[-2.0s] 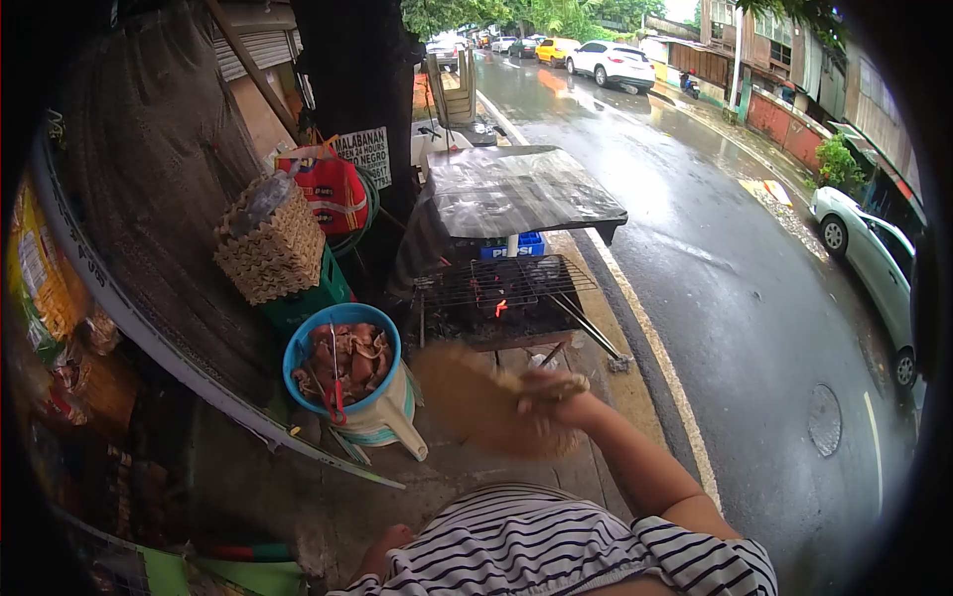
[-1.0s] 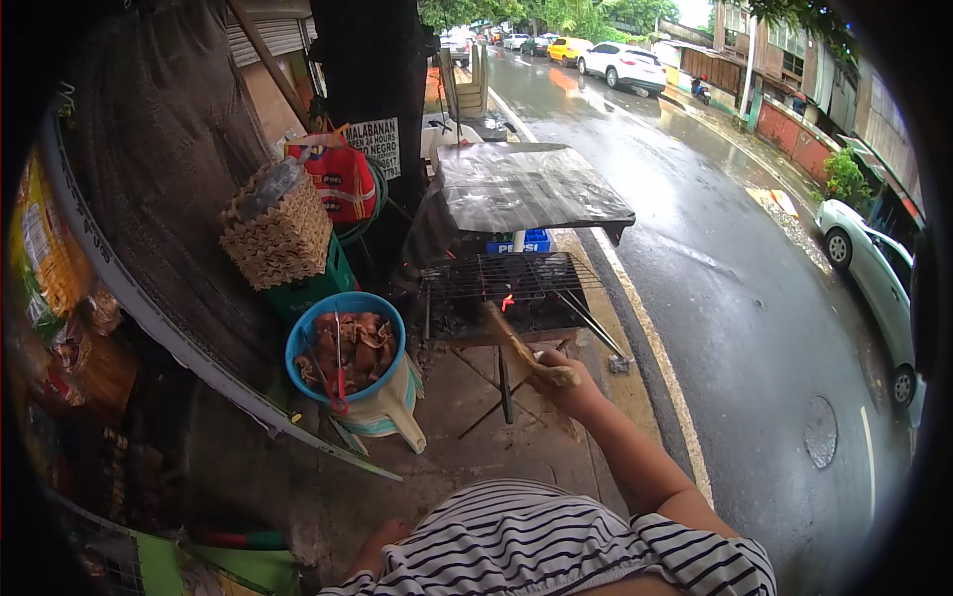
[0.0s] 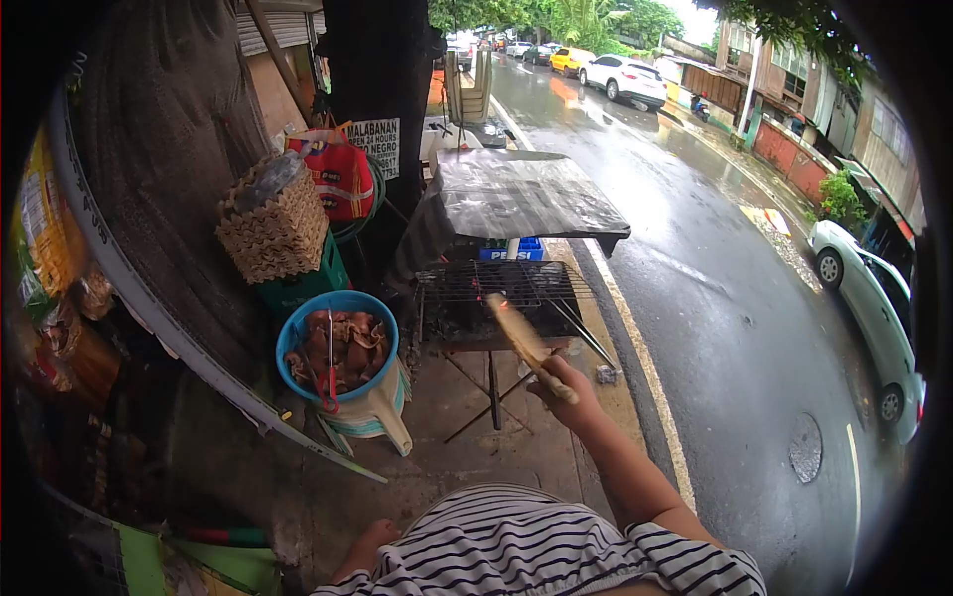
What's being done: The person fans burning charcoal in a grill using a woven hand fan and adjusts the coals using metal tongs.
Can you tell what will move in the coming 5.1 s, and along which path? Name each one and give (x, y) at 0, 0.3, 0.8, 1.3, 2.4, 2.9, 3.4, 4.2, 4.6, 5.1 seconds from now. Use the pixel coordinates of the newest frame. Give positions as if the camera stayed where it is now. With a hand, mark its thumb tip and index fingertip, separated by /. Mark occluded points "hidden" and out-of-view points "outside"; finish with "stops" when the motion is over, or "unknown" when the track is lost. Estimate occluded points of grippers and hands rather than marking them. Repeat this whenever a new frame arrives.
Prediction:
woven hand fan: (524, 343) (520, 372) (478, 411) (542, 337) (464, 435) (533, 336) (469, 433) (526, 355) (528, 345) (508, 383)
right hand: (528, 402)/(534, 384) (534, 399)/(541, 381) (516, 430)/(516, 412) (534, 389)/(546, 371) (511, 441)/(506, 417) (531, 396)/(536, 377) (514, 443)/(510, 419) (531, 402)/(535, 383) (536, 392)/(541, 373) (544, 389)/(548, 378)

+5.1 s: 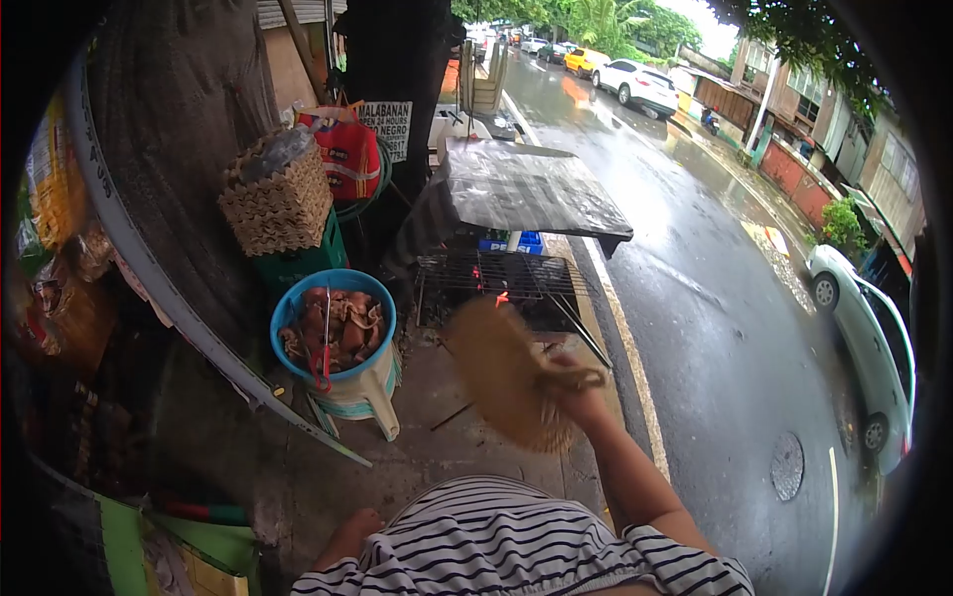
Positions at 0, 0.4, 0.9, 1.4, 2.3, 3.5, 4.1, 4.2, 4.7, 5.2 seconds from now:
woven hand fan: (508, 372) (555, 319) (438, 419) (542, 344) (396, 411) (561, 356) (490, 388) (587, 343) (503, 452) (600, 336)
left hand: (383, 524)/(376, 518) (381, 521)/(376, 517) (372, 518)/(366, 514) (361, 511)/(357, 505) (347, 521)/(343, 519) (347, 515)/(347, 513) (359, 525)/(357, 524) (366, 533)/(364, 532) (417, 557)/(413, 556) (408, 548)/(401, 547)
right hand: (544, 381)/(548, 370) (550, 367)/(560, 355) (502, 415)/(499, 394) (529, 373)/(540, 355) (455, 410)/(449, 395) (518, 390)/(528, 382) (519, 405)/(524, 388) (535, 391)/(543, 375) (572, 393)/(575, 384) (574, 371)/(573, 364)

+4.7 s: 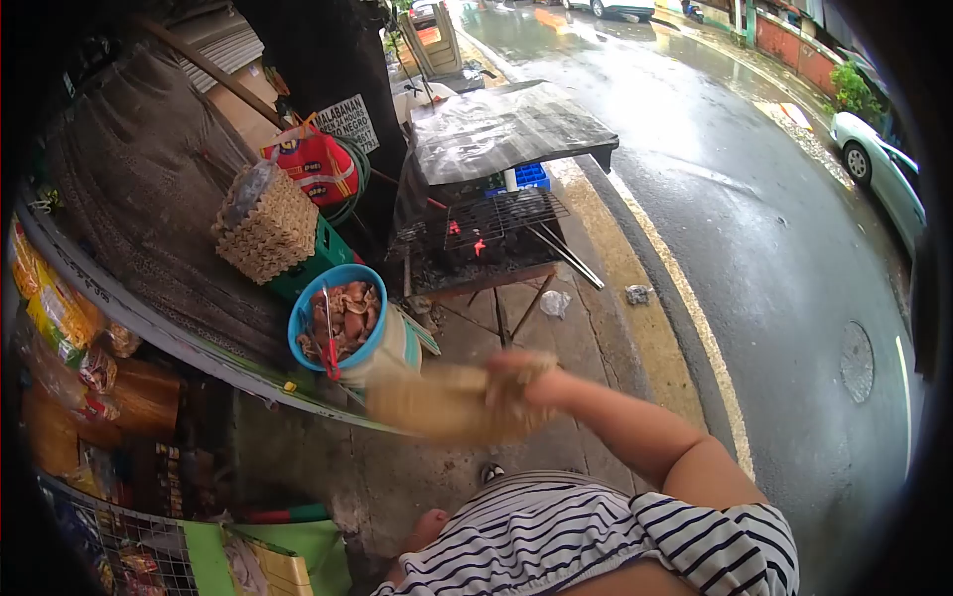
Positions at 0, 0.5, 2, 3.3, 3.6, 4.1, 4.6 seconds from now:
woven hand fan: (450, 404) (536, 262) (399, 332) (412, 300) (356, 296) (348, 282) (376, 256)
left hand: (445, 517)/(445, 516) (437, 509)/(432, 509) (397, 428)/(397, 426) (374, 371)/(372, 342) (351, 325)/(346, 315) (375, 311)/(369, 304) (373, 300)/(369, 294)
right hand: (517, 331)/(518, 321) (515, 306)/(514, 300) (455, 323)/(459, 310) (414, 326)/(424, 307) (358, 355)/(361, 316) (516, 311)/(519, 311) (507, 315)/(511, 313)

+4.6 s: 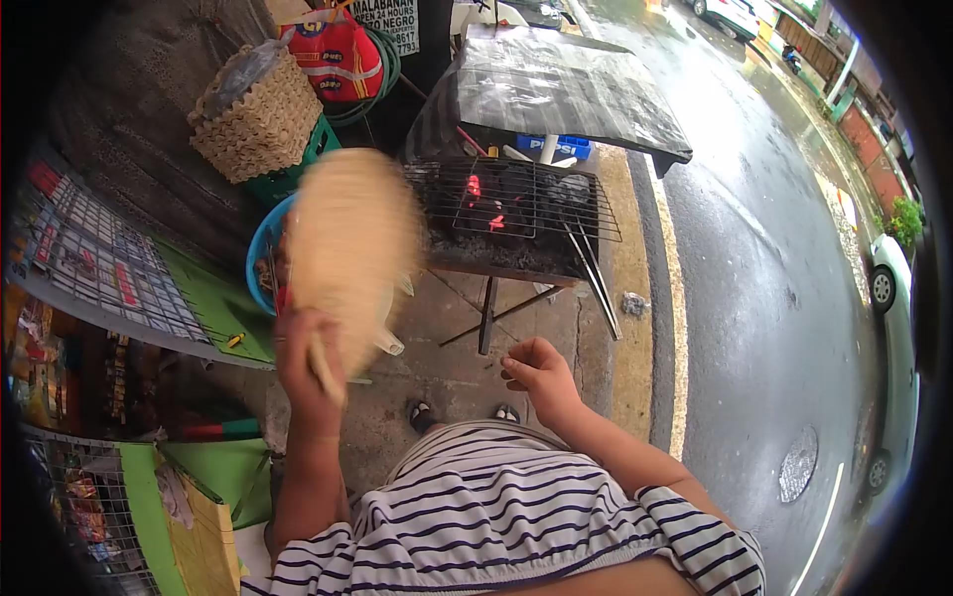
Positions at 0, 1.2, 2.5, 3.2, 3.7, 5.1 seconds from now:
woven hand fan: (351, 256) (338, 278) (481, 304) (421, 213) (344, 182) (382, 156)
left hand: (333, 324)/(328, 319) (337, 311)/(331, 306) (483, 416)/(480, 342) (345, 396)/(347, 387) (326, 403)/(328, 396) (342, 388)/(342, 385)
right hand: (507, 363)/(512, 358) (544, 352)/(554, 336) (495, 371)/(523, 304) (428, 146)/(456, 133) (352, 97)/(377, 105) (402, 89)/(418, 81)

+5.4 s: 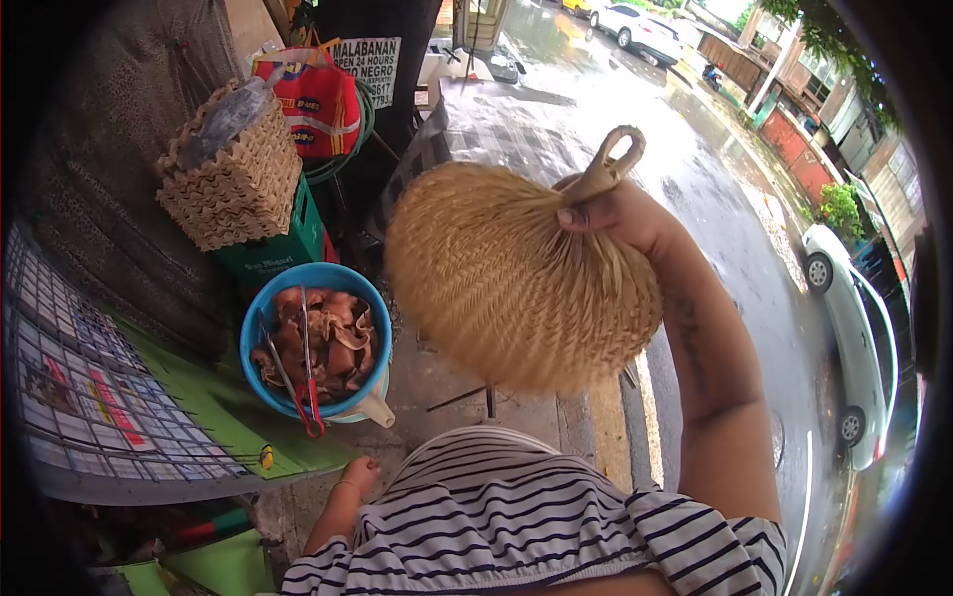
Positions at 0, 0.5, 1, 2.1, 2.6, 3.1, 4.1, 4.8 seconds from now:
woven hand fan: (521, 279) (594, 232) (591, 358) (527, 450) (534, 452) (527, 467) (532, 444) (615, 414)
left hand: (379, 471)/(374, 468) (375, 475)/(371, 473) (369, 483)/(366, 477) (391, 523)/(387, 517) (399, 560)/(393, 554) (386, 538)/(383, 529) (355, 523)/(353, 515) (353, 536)/(348, 528)
right hand: (561, 209)/(561, 191) (595, 226)/(605, 200) (612, 397)/(618, 382) (586, 472)/(591, 452) (573, 489)/(576, 474) (581, 485)/(580, 473) (554, 473)/(566, 454) (565, 443)/(573, 431)

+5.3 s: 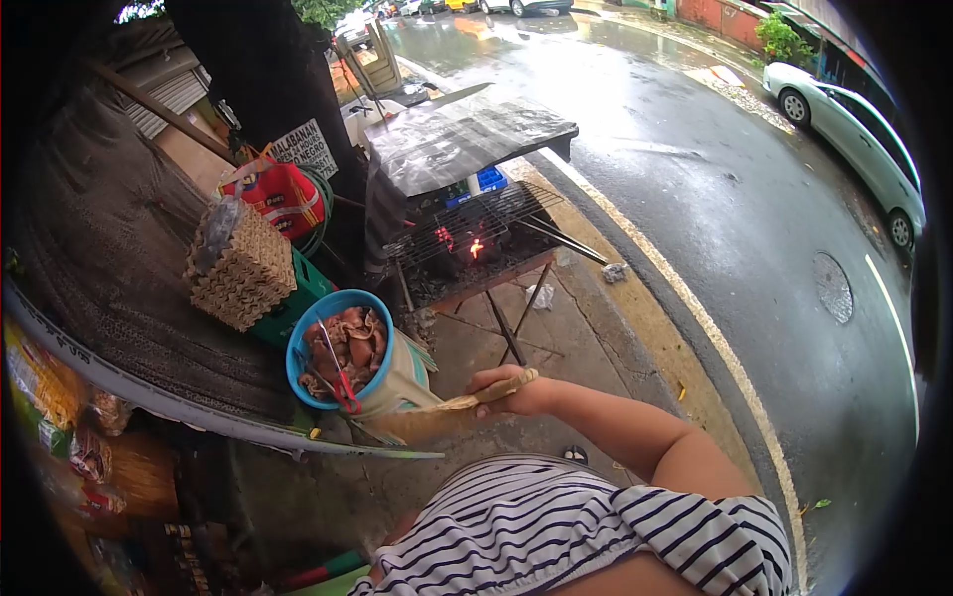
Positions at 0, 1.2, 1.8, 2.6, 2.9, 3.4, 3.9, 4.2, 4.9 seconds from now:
woven hand fan: (424, 422) (552, 256) (455, 321) (471, 352) (502, 317) (532, 345) (561, 290) (559, 260) (542, 246)
metal tongs with red handle: (334, 372) (334, 372) (334, 372) (334, 372) (334, 372) (328, 364) (324, 361) (321, 361) (426, 303)
left hand: (429, 513)/(425, 510) (427, 512)/(423, 507) (430, 522)/(428, 519) (433, 510)/(431, 507) (424, 470)/(421, 467) (349, 383)/(324, 379) (348, 389)/(324, 378) (345, 388)/(318, 374) (427, 338)/(412, 339)
right hand: (514, 316)/(513, 309) (524, 311)/(523, 302) (492, 320)/(492, 315) (503, 347)/(499, 335) (522, 338)/(518, 325) (548, 344)/(553, 335) (546, 268)/(562, 261) (542, 232)/(555, 235) (532, 203)/(542, 209)

